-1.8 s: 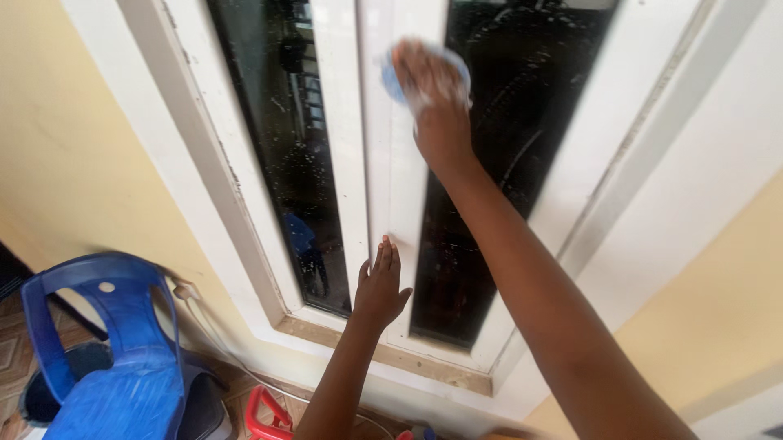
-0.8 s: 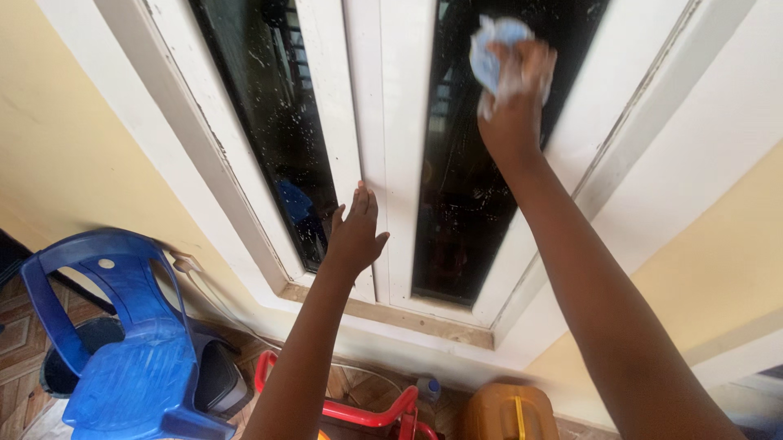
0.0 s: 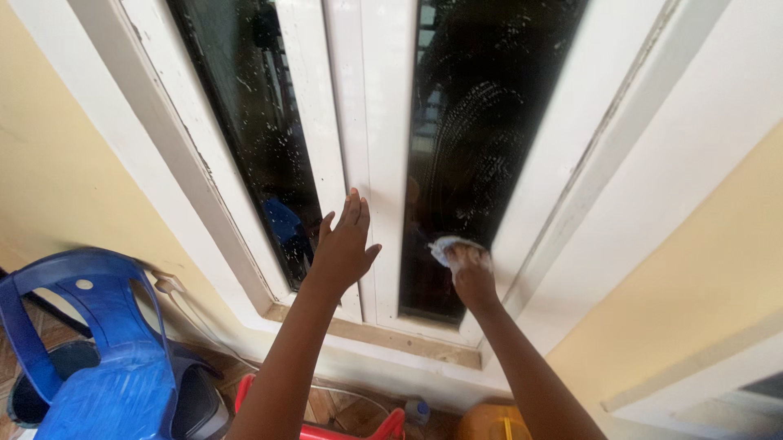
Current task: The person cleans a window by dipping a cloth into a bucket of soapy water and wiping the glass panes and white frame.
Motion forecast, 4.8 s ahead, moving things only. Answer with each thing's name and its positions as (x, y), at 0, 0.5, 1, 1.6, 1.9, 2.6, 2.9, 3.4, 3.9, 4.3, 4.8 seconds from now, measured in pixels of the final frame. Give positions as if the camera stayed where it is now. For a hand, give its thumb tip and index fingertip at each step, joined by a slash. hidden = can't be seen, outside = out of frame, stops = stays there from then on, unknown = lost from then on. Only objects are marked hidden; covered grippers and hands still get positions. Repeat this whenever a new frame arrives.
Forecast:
light blue cleaning cloth: (455, 251) (585, 25) (524, 225) (526, 209) (468, 252) (458, 181) (419, 263) (458, 226) (355, 82) (378, 250) (413, 198)
left hand: (378, 246)/(363, 197) (417, 233)/(409, 182) (419, 230)/(413, 181) (418, 261)/(407, 216) (418, 270)/(405, 222) (348, 289)/(361, 244) (310, 312)/(321, 265) (286, 327)/(296, 275) (330, 305)/(324, 273) (336, 303)/(341, 271) (349, 290)/(345, 256)
right hand: (458, 264)/(450, 248) (575, 79)/(567, 31) (509, 237)/(528, 215) (510, 221)/(528, 198) (456, 265)/(471, 242) (450, 206)/(451, 180) (411, 275)/(399, 256) (453, 248)/(446, 222) (380, 122)/(335, 82) (373, 259)/(350, 250) (417, 220)/(399, 191)

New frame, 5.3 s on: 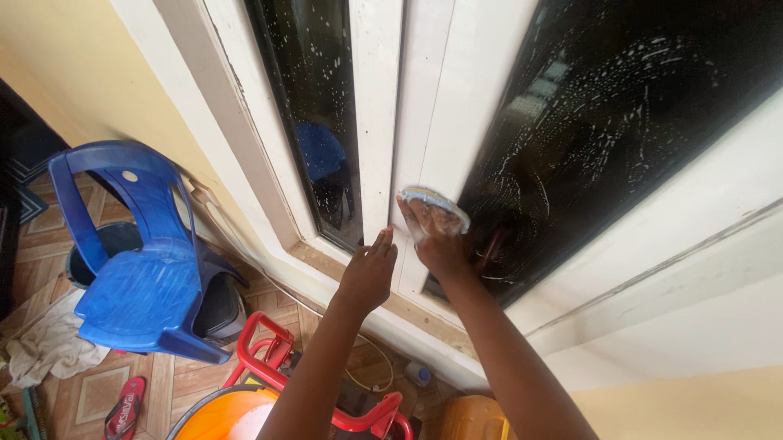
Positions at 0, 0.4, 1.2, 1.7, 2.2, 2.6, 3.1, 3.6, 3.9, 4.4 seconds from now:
light blue cleaning cloth: (434, 207) (420, 250) (465, 248) (475, 321) outside outside outside (271, 437) (289, 431) outside
left hand: (381, 267)/(391, 243) (385, 280)/(383, 282) (390, 294)/(383, 300) (384, 326)/(379, 324) outside outside outside outside outside outside
right hand: (423, 220)/(400, 201) (407, 260)/(396, 244) (453, 257)/(454, 234) (481, 346)/(465, 318) outside outside outside/(274, 432) outside/(291, 421) outside/(292, 419) outside

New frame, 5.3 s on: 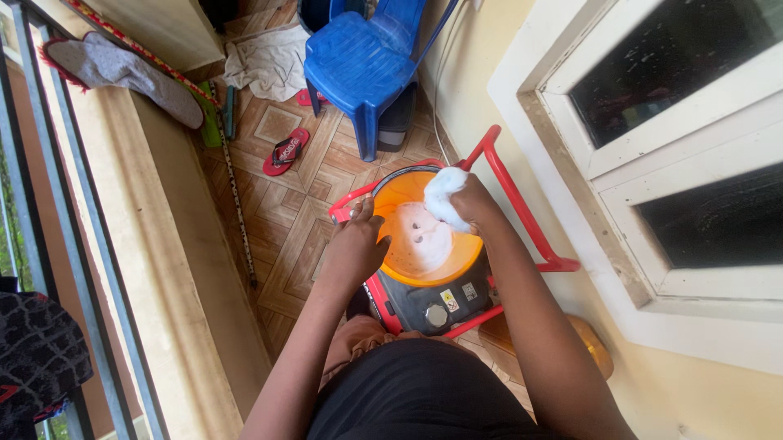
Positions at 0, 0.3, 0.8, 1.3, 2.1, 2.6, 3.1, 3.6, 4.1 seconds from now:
light blue cleaning cloth: (447, 197) (443, 187) (430, 189) (424, 180) (429, 210) (437, 237) (438, 236) (425, 232) (580, 217)
left hand: (388, 240)/(380, 222) (394, 250)/(385, 232) (393, 259)/(386, 240) (393, 259)/(384, 244) (392, 237)/(387, 219) (399, 227)/(405, 211) (394, 233)/(401, 211) (396, 240)/(401, 219) (448, 247)/(454, 225)
right hand: (429, 187)/(435, 181) (428, 185)/(434, 181) (411, 184)/(422, 194) (426, 180)/(428, 179) (427, 203)/(429, 195) (444, 233)/(447, 217) (437, 227)/(437, 220) (427, 226)/(437, 213) (586, 215)/(589, 204)

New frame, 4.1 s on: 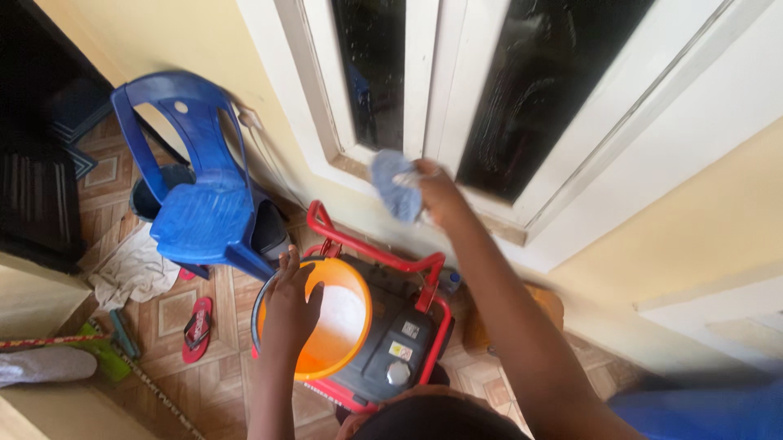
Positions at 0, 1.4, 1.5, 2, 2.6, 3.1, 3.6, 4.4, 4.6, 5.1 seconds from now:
light blue cleaning cloth: (395, 185) outside outside (567, 50) outside (593, 47) outside (542, 22) outside (475, 40)
left hand: (320, 284)/(312, 265) (440, 137)/(427, 119) (442, 103)/(429, 108) outside/(455, 7) outside/(466, 1) outside/(459, 16) (414, 20)/(413, 49) (407, 27)/(410, 55) (404, 32)/(409, 59) (389, 43)/(392, 68)
right hand: (399, 179)/(401, 170) outside outside (548, 70)/(577, 27) outside (586, 53)/(607, 15) outside (529, 33)/(536, 0) outside (452, 42)/(456, 46)

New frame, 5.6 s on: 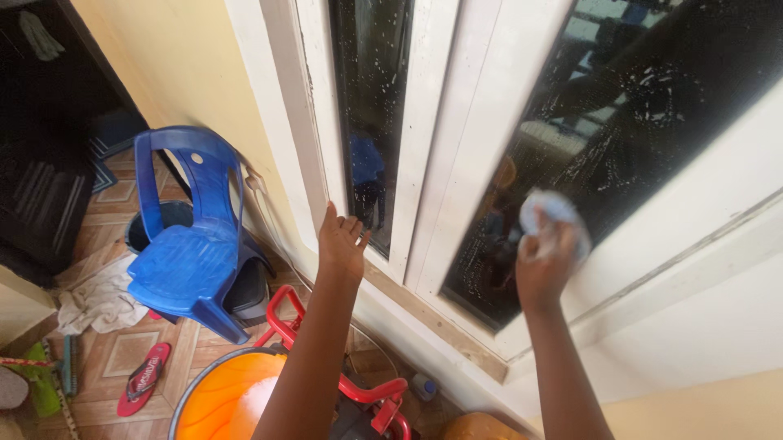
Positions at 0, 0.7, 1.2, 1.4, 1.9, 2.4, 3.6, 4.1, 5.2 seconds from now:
light blue cleaning cloth: (553, 224) (475, 279) (530, 224) (488, 220) (485, 365) outside (277, 408) stops
left hand: (329, 205)/(342, 217) (367, 228)/(379, 239) (367, 227)/(379, 240) (363, 239)/(376, 250) (265, 343)/(295, 335) outside outside outside outside
right hand: (531, 237)/(536, 211) (463, 277)/(457, 268) (512, 231)/(517, 207) (473, 229)/(473, 209) (491, 383)/(482, 363) outside outside outside outside

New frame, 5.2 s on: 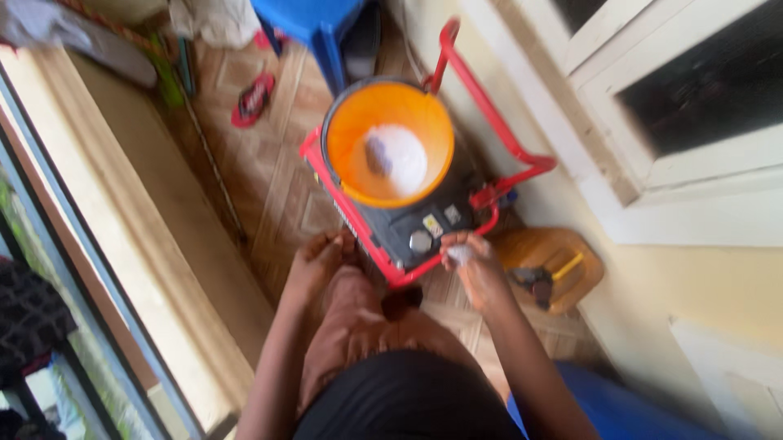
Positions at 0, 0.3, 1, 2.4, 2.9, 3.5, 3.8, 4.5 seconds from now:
light blue cleaning cloth: (378, 154) (378, 154) (378, 154) (407, 175) (373, 168) (379, 141) (393, 133) (395, 143)
left hand: (338, 240)/(349, 234) (344, 215)/(349, 212) (341, 174)/(341, 168) (337, 195)/(336, 182) (336, 205)/(331, 190) (342, 233)/(335, 215) (346, 235)/(338, 218) (351, 235)/(340, 211)
right hand: (453, 251)/(448, 241) (418, 217)/(417, 209) (380, 169)/(376, 164) (387, 192)/(392, 187) (369, 151)/(365, 154) (373, 120)/(367, 124) (382, 112)/(377, 116) (383, 123)/(380, 129)

